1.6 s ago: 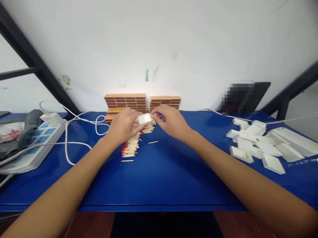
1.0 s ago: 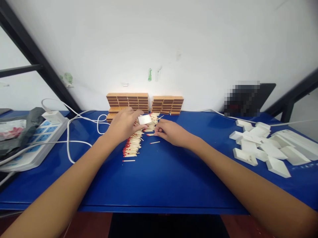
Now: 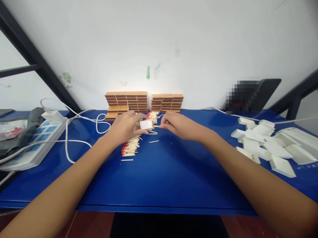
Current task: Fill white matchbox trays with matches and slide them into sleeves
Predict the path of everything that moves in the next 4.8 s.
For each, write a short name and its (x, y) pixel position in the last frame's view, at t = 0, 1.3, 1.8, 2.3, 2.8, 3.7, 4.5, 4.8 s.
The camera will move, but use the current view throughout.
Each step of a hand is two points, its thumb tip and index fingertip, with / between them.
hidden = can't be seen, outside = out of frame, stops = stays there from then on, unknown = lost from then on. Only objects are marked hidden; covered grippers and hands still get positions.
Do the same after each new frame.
white matchbox tray: (146, 124) (145, 123) (149, 127) (142, 120) (141, 117) (141, 117) (142, 120) (142, 121)
red-tipped wooden match: (154, 141) (154, 141) (154, 141) (153, 142) (148, 134) stops
small pinch of red-tipped matches: (157, 127) (152, 133) (150, 128) hidden hidden hidden hidden hidden
left hand: (147, 133)/(145, 118) (144, 132)/(141, 119) (151, 137)/(146, 124) (143, 128)/(138, 116) (142, 123)/(136, 114) (142, 124)/(136, 115) (142, 127)/(138, 117) (143, 128)/(138, 118)
right hand: (160, 126)/(163, 128) (155, 133)/(156, 135) (154, 127)/(155, 128) (155, 141)/(157, 141) (151, 133)/(149, 132) (151, 133)/(150, 133) stops

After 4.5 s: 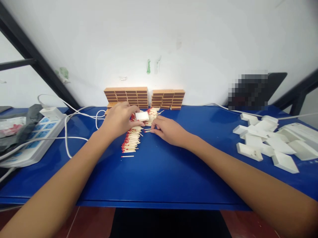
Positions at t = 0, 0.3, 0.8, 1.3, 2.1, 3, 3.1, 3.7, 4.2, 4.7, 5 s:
white matchbox tray: (142, 116) (143, 117) (145, 120) (145, 120) (141, 115) (141, 116) (141, 117) (149, 123) (141, 114) stops
red-tipped wooden match: (149, 131) (148, 131) (148, 122) hidden hidden hidden hidden hidden hidden hidden hidden
left hand: (143, 123)/(138, 113) (143, 124)/(138, 114) (145, 128)/(141, 115) (146, 128)/(142, 115) (141, 122)/(136, 111) (141, 125)/(136, 113) (141, 124)/(137, 113) (150, 132)/(146, 119) (143, 120)/(136, 112) stops
right hand: (153, 130)/(153, 131) (153, 130)/(152, 131) (154, 122)/(154, 123) (154, 122)/(153, 123) (151, 126)/(150, 128) (153, 130)/(153, 132) (152, 130)/(153, 132) (154, 121)/(154, 122) (152, 127)/(150, 127) (151, 128)/(150, 129) (153, 129)/(154, 130)

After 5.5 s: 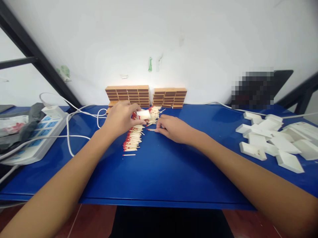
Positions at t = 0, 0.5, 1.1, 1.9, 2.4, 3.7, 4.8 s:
white matchbox tray: (144, 115) (144, 115) (144, 116) (147, 118) (152, 122) (143, 116) (142, 115)
small pinch of red-tipped matches: (153, 130) (151, 130) (152, 128) (155, 117) (152, 121) hidden hidden
left hand: (144, 122)/(139, 112) (145, 122)/(139, 112) (144, 125)/(140, 113) (148, 126)/(143, 113) (152, 130)/(148, 117) (143, 123)/(139, 112) (143, 122)/(138, 111)
right hand: (157, 129)/(159, 131) (155, 130)/(156, 129) (156, 127)/(156, 128) (160, 115)/(160, 116) (156, 120)/(157, 121) (152, 126)/(151, 126) (154, 127)/(155, 127)

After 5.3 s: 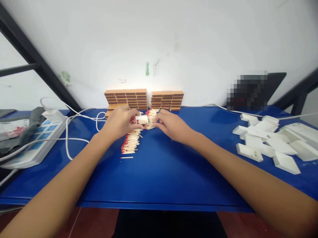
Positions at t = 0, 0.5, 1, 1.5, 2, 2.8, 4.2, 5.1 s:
white matchbox tray: (142, 120) (148, 125) (141, 118) (141, 119) (148, 126) (141, 117) (150, 126) (149, 126)
left hand: (142, 127)/(138, 116) (150, 133)/(146, 120) (143, 124)/(136, 116) (143, 126)/(137, 116) (152, 135)/(147, 123) (142, 124)/(136, 115) (151, 134)/(146, 122) (151, 135)/(146, 123)

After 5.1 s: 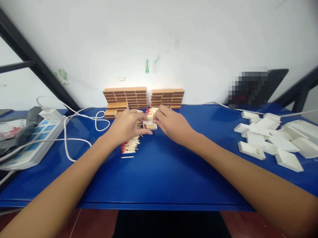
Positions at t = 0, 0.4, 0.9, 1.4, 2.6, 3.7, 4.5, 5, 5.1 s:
white matchbox tray: (150, 125) (138, 115) (139, 118) (148, 124) (141, 119) (140, 117) (141, 118) (144, 120) (147, 123)
small pinch of red-tipped matches: hidden hidden (149, 130) (149, 123) hidden hidden hidden hidden hidden
small pinch of red-tipped matches: hidden hidden hidden hidden hidden (148, 128) (152, 131) (152, 121) (149, 121)
left hand: (151, 134)/(146, 122) (141, 123)/(135, 115) (141, 125)/(135, 115) (150, 133)/(145, 121) (144, 127)/(138, 116) (142, 123)/(136, 115) (144, 124)/(137, 115) (146, 128)/(140, 117) (149, 131)/(143, 120)
right hand: (154, 120)/(155, 122) (154, 119)/(152, 121) (152, 128)/(154, 129) (153, 122)/(154, 123) (155, 122)/(155, 123) (154, 126)/(154, 128) (155, 129)/(155, 129) (156, 121)/(157, 122) (156, 119)/(156, 121)

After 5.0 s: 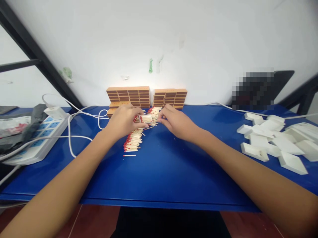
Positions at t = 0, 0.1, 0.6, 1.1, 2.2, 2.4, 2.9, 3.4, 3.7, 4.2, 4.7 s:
white matchbox tray: (146, 119) (150, 122) (153, 123) (146, 116) (145, 116) (144, 117) (151, 122) (146, 116) stops
small pinch of red-tipped matches: hidden hidden hidden (149, 128) (149, 128) (149, 129) (152, 121) hidden hidden hidden hidden
left hand: (148, 127)/(143, 116) (151, 130)/(146, 119) (156, 132)/(150, 120) (150, 124)/(143, 115) (147, 122)/(140, 115) (147, 123)/(140, 115) (154, 130)/(149, 120) (150, 123)/(142, 115) stops
right hand: (159, 121)/(159, 122) (158, 119)/(159, 120) (158, 120)/(158, 121) (158, 118)/(157, 120) (153, 127)/(152, 128) (153, 128)/(154, 129) (158, 120)/(159, 121) (158, 121)/(158, 122) (156, 126)/(156, 127) (156, 128)/(155, 128) (153, 126)/(152, 127)

